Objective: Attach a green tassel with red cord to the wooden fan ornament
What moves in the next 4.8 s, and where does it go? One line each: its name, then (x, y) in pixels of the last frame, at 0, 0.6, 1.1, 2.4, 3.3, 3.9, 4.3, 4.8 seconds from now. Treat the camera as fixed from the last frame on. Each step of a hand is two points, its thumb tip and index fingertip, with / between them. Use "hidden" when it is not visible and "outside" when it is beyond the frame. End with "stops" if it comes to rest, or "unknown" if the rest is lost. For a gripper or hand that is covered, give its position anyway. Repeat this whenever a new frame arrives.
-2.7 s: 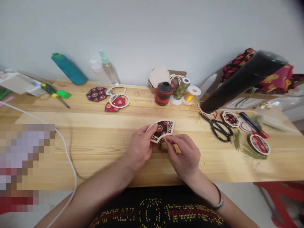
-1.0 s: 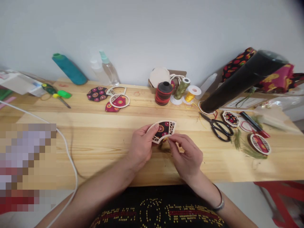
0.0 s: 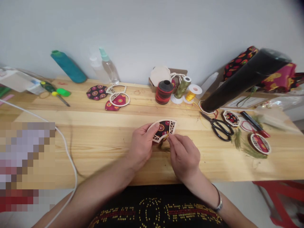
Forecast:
right hand: (172, 140)/(167, 135) (170, 139)/(167, 137) (165, 140)/(164, 141) (170, 140)/(164, 137) (169, 140)/(165, 141) (168, 139)/(166, 144) (168, 137)/(167, 143) (169, 137)/(168, 145)

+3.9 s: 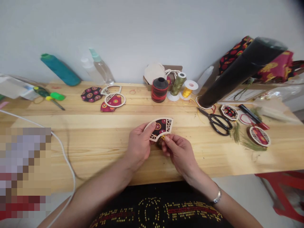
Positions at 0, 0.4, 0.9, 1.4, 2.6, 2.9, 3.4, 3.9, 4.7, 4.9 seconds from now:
right hand: (164, 137)/(163, 142) (164, 135)/(164, 141) (165, 135)/(165, 144) (164, 138)/(166, 145) (169, 143)/(163, 140) (168, 142)/(163, 143) (169, 139)/(164, 139) (164, 137)/(165, 143) (165, 137)/(168, 144) (167, 136)/(169, 145)

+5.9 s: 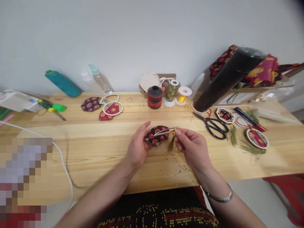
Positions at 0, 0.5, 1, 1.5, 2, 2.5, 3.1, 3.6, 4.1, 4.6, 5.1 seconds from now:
wooden fan-shaped lattice frame: (165, 132) (181, 127) (174, 137) (170, 139) (169, 139) (167, 139) (166, 142) (167, 139) (165, 142) (167, 147) (167, 159)
black patterned fan-shaped fabric pouch: (156, 136) (155, 129) (148, 129) stops
green tassel with yellow cord: (171, 141) (187, 136) (177, 146) (172, 149) (170, 149) (169, 147) (171, 146) (172, 148) stops
left hand: (147, 127)/(151, 122) (146, 119)/(145, 114) (169, 141)/(178, 135) (169, 143)/(174, 142) (168, 142)/(170, 145) (167, 140)/(168, 142) (164, 138)/(165, 142) (168, 141)/(169, 140) (170, 143)/(169, 141) (170, 146)/(172, 144) (173, 151)/(177, 149)
right hand: (176, 131)/(175, 134) (192, 128)/(190, 131) (177, 140)/(177, 145) (172, 144)/(172, 151) (171, 144)/(169, 149) (169, 148)/(169, 146) (173, 145)/(173, 147) (173, 145)/(173, 146) (172, 144)/(173, 145) (176, 144)/(174, 147) (174, 150)/(166, 146)

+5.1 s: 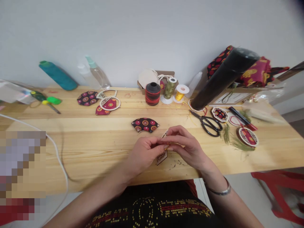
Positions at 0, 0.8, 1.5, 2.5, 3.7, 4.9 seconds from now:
wooden fan-shaped lattice frame: (162, 153) (165, 141) (165, 140) (166, 135) (164, 149) (164, 154)
right hand: (169, 145)/(162, 140) (172, 140)/(170, 141) stops

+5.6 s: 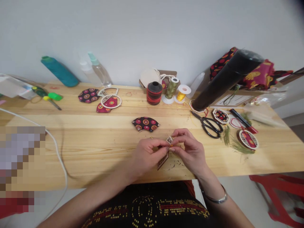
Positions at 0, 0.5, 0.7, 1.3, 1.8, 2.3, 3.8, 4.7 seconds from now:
wooden fan-shaped lattice frame: (165, 153) (165, 152) (166, 154) (166, 151) (170, 140) (167, 143) (166, 151) (169, 147)
left hand: (168, 148)/(175, 147) (169, 148)/(174, 147) (170, 149)/(176, 148) (168, 149)/(174, 150) (168, 147)/(173, 148) (168, 145)/(171, 148) (168, 146)/(172, 147) (168, 152)/(172, 153)
right hand: (170, 147)/(171, 146) (171, 147)/(172, 147) (172, 144)/(174, 147) (172, 143)/(173, 148) (172, 143)/(173, 148) (175, 141)/(172, 146) (171, 145)/(172, 143) (171, 147)/(174, 152)

